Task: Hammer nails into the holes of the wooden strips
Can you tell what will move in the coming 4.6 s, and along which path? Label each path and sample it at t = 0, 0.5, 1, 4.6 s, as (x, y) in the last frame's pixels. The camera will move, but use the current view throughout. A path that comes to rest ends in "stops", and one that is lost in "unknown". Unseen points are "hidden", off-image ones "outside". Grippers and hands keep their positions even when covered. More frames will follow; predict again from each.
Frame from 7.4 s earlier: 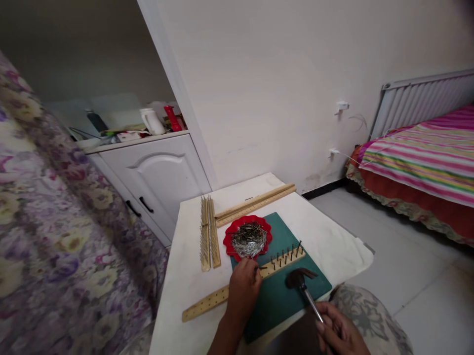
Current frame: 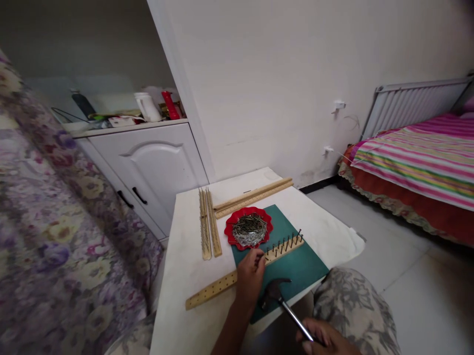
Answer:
claw hammer: (287, 311) (293, 294) (299, 278) (288, 272)

